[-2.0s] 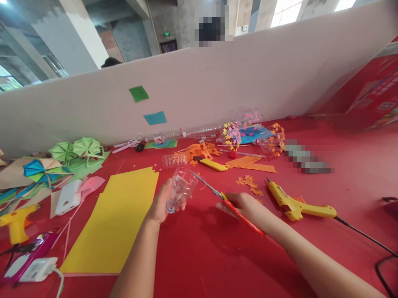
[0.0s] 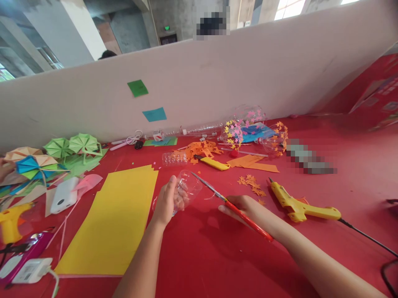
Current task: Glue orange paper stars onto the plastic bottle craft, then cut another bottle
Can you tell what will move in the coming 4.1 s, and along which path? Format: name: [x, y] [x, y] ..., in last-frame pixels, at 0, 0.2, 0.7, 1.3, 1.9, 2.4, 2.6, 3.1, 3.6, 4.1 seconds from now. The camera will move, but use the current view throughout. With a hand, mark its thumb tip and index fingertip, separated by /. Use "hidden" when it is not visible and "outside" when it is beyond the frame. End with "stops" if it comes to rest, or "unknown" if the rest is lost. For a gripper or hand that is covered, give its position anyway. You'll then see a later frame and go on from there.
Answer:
clear plastic bottle top with blue neck ring: [184, 190] [184, 190] [186, 185] [184, 182] [187, 185] [186, 190] [183, 192] [182, 197] [180, 197] [184, 178]
left hand: [172, 175]/[185, 190] [172, 175]/[184, 190] [173, 177]/[182, 187] [173, 181]/[176, 184] [176, 179]/[183, 191] [174, 176]/[185, 191] [173, 175]/[185, 191] [177, 175]/[189, 194] [174, 174]/[188, 194] [169, 178]/[176, 176]

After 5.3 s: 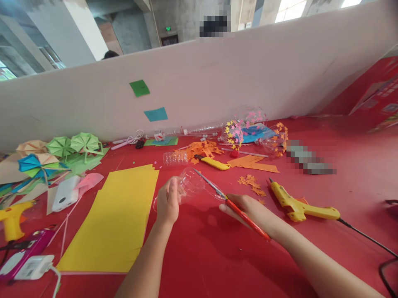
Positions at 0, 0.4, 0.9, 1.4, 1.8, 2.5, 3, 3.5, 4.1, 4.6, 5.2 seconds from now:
clear plastic bottle top with blue neck ring: [187, 184] [186, 184] [185, 189] [180, 192] [181, 198] [181, 204] [183, 202] [185, 185] [218, 200] [178, 173] [182, 175]
scissors with red and yellow handles: [226, 199] [226, 196] [226, 196] [225, 196] [225, 195] [224, 196] [224, 196] [226, 190] [237, 180] [231, 180] [222, 185]
thin clear plastic ring offcut: hidden hidden hidden hidden hidden hidden hidden hidden [229, 198] [220, 197] [222, 207]
left hand: [174, 177]/[183, 186] [170, 174]/[184, 185] [175, 175]/[185, 194] [173, 174]/[188, 192] [177, 176]/[192, 194] [180, 178]/[189, 201] [182, 180]/[190, 208] [175, 174]/[192, 183] [219, 211]/[211, 184] [184, 178]/[173, 172] [181, 178]/[180, 173]
right hand: [217, 206]/[238, 213] [218, 205]/[238, 211] [220, 204]/[239, 209] [220, 204]/[238, 208] [221, 203]/[239, 206] [219, 204]/[236, 208] [220, 204]/[238, 209] [222, 196]/[238, 202] [227, 190]/[245, 194] [224, 194]/[232, 198] [226, 202]/[226, 198]

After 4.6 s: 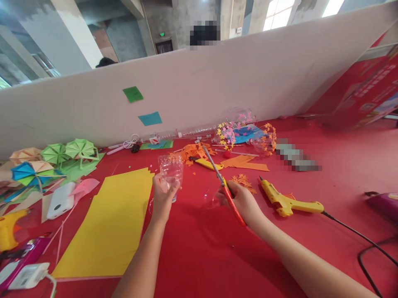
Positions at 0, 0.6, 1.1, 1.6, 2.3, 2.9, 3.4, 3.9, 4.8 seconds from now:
clear plastic bottle top with blue neck ring: [172, 175] [175, 177] [175, 180] [180, 181] [180, 181] [183, 185] [181, 185] [181, 188] [178, 191]
scissors with red and yellow handles: [222, 180] [214, 185] [219, 186] [217, 191] stops
thin clear plastic ring offcut: [213, 197] [215, 206] [217, 214] stops
left hand: [177, 180]/[167, 174] [174, 180]/[173, 175] [184, 186]/[167, 171] [184, 188]/[170, 170] [186, 189]/[171, 171] [190, 193]/[178, 171] [188, 195]/[177, 173] [186, 202]/[181, 177] [182, 208]/[182, 181]
right hand: [216, 193]/[224, 197] [218, 201]/[219, 197] [215, 198]/[228, 199] [215, 199]/[225, 202] [214, 197]/[226, 202] [216, 195]/[227, 199] [217, 195]/[229, 199] [218, 197]/[228, 199] [219, 199]/[231, 201]

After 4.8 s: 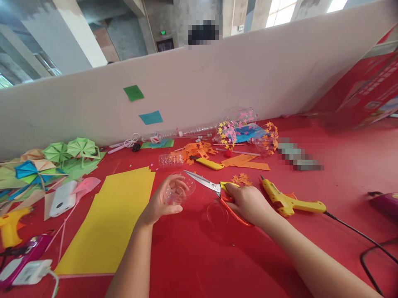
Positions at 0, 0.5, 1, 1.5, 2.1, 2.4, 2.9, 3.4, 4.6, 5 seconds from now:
clear plastic bottle top with blue neck ring: [178, 190] [179, 192] [181, 193] [180, 196] [175, 191] [177, 187] [180, 185] [208, 200] [223, 184] [220, 182]
scissors with red and yellow handles: [220, 189] [219, 191] [219, 193] [218, 192] [223, 184] [222, 185] [224, 177] [232, 172] [245, 165] [241, 163]
left hand: [183, 207]/[183, 180] [181, 209]/[182, 181] [180, 211]/[184, 183] [175, 214]/[185, 187] [164, 191]/[182, 178] [164, 182]/[183, 176] [173, 179]/[183, 178] [214, 195]/[207, 189] [156, 256]/[159, 236] [184, 247]/[186, 218]
right hand: [220, 198]/[232, 200] [217, 199]/[228, 200] [219, 202]/[230, 202] [221, 200]/[233, 203] [218, 193]/[232, 198] [217, 192]/[234, 198] [217, 187]/[226, 199] [218, 188]/[228, 191] [231, 164]/[231, 176] [227, 165]/[221, 166]

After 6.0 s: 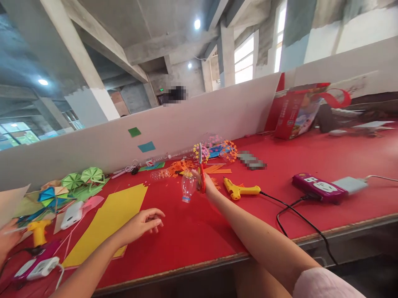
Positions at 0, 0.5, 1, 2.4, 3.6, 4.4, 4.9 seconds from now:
clear plastic bottle top with blue neck ring: [188, 185] [184, 187] [183, 183] [168, 184] [159, 180] [157, 180] [154, 180]
scissors with red and yellow handles: [202, 169] [200, 169] [204, 174] [186, 190] [183, 195] [183, 198] [182, 198]
left hand: [163, 218]/[165, 218] [186, 194]/[182, 184] [173, 189]/[169, 185] [164, 182]/[168, 181] [158, 181]/[159, 176] [155, 181]/[155, 174] [151, 181]/[152, 176]

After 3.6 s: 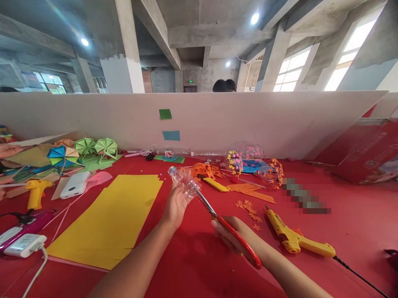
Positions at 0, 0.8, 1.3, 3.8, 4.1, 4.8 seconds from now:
right hand: [208, 223]/[222, 237] [206, 227]/[222, 242] [205, 232]/[224, 239] unknown

